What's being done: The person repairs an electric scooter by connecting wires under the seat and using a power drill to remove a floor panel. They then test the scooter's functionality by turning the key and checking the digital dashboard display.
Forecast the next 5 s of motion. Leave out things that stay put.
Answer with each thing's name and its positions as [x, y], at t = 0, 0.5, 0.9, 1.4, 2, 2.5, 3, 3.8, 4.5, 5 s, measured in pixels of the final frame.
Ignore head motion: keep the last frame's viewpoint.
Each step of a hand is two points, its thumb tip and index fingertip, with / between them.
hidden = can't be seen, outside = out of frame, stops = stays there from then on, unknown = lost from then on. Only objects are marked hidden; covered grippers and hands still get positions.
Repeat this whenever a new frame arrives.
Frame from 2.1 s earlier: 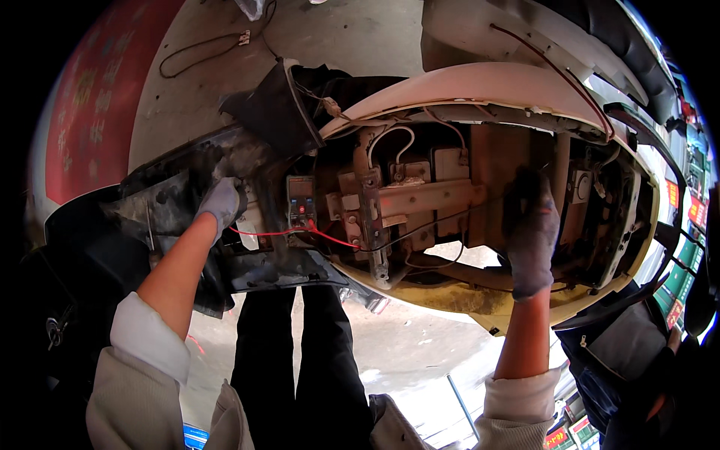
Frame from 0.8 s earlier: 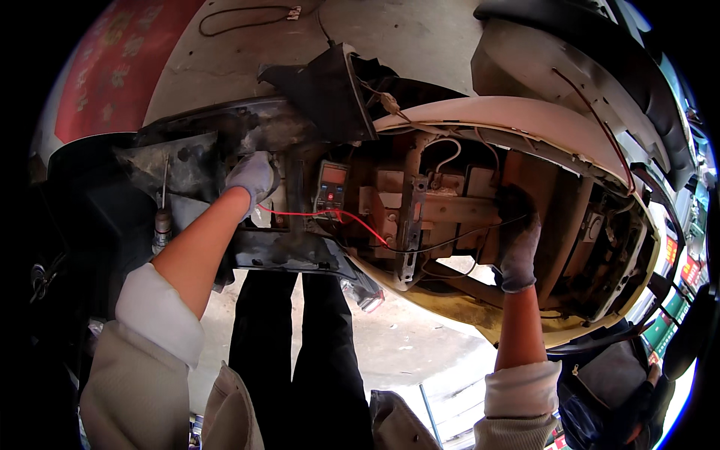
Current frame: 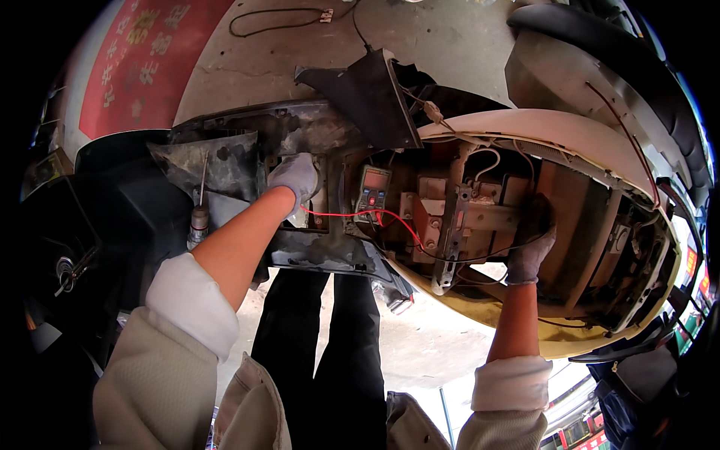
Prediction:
black multimeter probe: [544, 220] [541, 217] [539, 216] [539, 215] [540, 214] [536, 213] [535, 223] [388, 341] hidden hidden
ignition key with ring: [68, 273] [68, 273] [68, 273] [68, 273] [68, 273] [68, 273] [68, 273] [93, 261] [113, 253] hidden
left hand: [307, 171]/[308, 168] [302, 168]/[305, 165] [296, 164]/[300, 160] [306, 169]/[306, 164] [306, 172]/[304, 168] [311, 178]/[304, 176] [298, 171]/[294, 180] [237, 294]/[240, 281] unknown
right hand: [540, 199]/[533, 196] [538, 195]/[530, 191] [536, 194]/[529, 188] [537, 195]/[528, 188] [537, 195]/[530, 188] [529, 196]/[530, 186] [528, 213]/[538, 204] [365, 347]/[370, 315] [108, 222]/[112, 208] [153, 225]/[160, 221]

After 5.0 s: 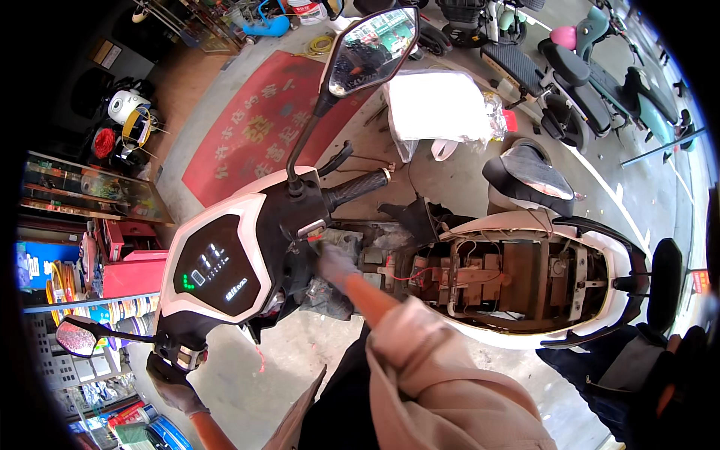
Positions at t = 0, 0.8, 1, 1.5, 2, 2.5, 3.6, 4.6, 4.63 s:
black throttle grip: [358, 187] [384, 180] [373, 187] [374, 186] [375, 182] [381, 180] [374, 183] [381, 186] [381, 187]
left hand: [155, 364]/[152, 349] [154, 339]/[162, 326] [153, 340]/[159, 325] [154, 342]/[158, 327] [153, 341]/[156, 325] [165, 341]/[163, 334] stops
right hand: [322, 251]/[323, 251] [379, 182]/[367, 159] [360, 177]/[345, 157] [354, 175]/[342, 154] [360, 181]/[348, 157] [366, 171]/[352, 155] [363, 169]/[355, 152] [373, 182]/[366, 163] [372, 181]/[366, 164]

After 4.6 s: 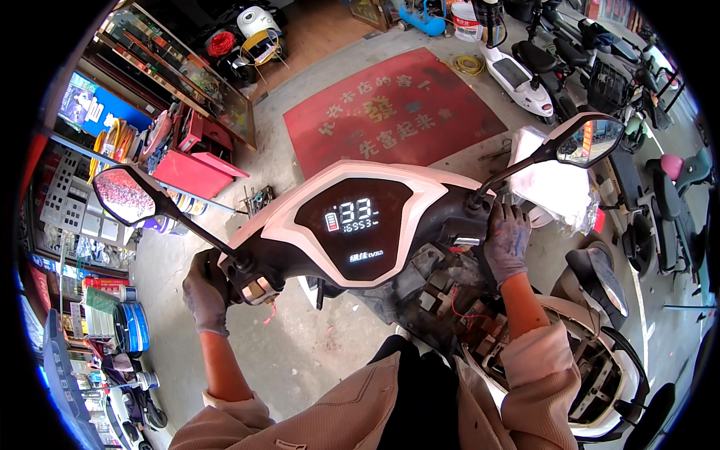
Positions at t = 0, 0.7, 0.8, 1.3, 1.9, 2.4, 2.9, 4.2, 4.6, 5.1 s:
left hand: [211, 263]/[213, 252] [211, 264]/[213, 251] [212, 262]/[213, 249] [210, 262]/[211, 249] [208, 255]/[208, 247] [211, 258]/[212, 252] [211, 259]/[211, 251] [220, 260]/[221, 248] [221, 255]/[219, 245] [241, 302]/[223, 258]

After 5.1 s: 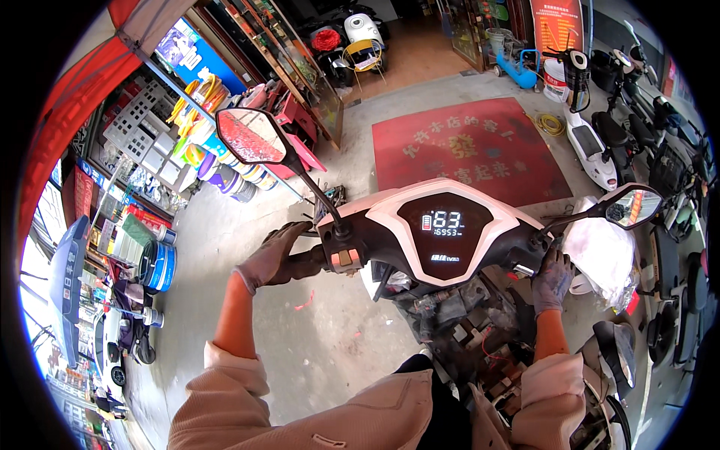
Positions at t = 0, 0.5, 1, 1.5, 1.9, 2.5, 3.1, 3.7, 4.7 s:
black throttle grip: [552, 273] [552, 275] [550, 275] [551, 273] [549, 273] [560, 270] [538, 252] [536, 243] [537, 246]
left hand: [314, 269]/[310, 226] [316, 268]/[314, 225] [312, 268]/[310, 230] [310, 265]/[312, 224] [308, 266]/[310, 227] [319, 257]/[320, 232] [296, 224]/[299, 203] [278, 201]/[288, 196] [297, 211]/[305, 206]
right hand: [543, 260]/[551, 247] [543, 264]/[548, 251] [542, 264]/[547, 249] [543, 261]/[547, 251] [543, 263]/[542, 254] [545, 263]/[543, 268] [524, 272]/[523, 258] [525, 244]/[526, 234] [527, 242]/[530, 233]

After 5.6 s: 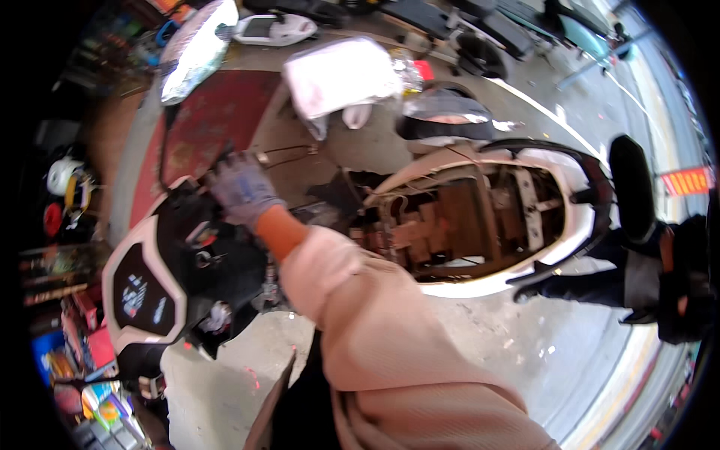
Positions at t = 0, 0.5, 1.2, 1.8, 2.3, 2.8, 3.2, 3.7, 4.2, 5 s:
black throttle grip: [233, 182] [259, 172] [262, 161] [258, 164] [284, 141] [273, 148] [278, 145] [290, 152] [282, 158] [269, 167]
left hand: [135, 389]/[143, 378] [166, 397]/[138, 380] [158, 402]/[135, 382] [161, 400]/[137, 379] [164, 391]/[136, 372] [161, 397]/[141, 379] [152, 389]/[143, 373] [164, 395]/[135, 376] stops
right hand: [223, 200]/[214, 176] [246, 172]/[236, 160] [240, 165]/[234, 152] [237, 168]/[228, 156] [268, 150]/[261, 146] [257, 159]/[255, 160] [265, 155]/[260, 157] [269, 160]/[267, 158] [257, 159]/[266, 166] [253, 174]/[242, 167]

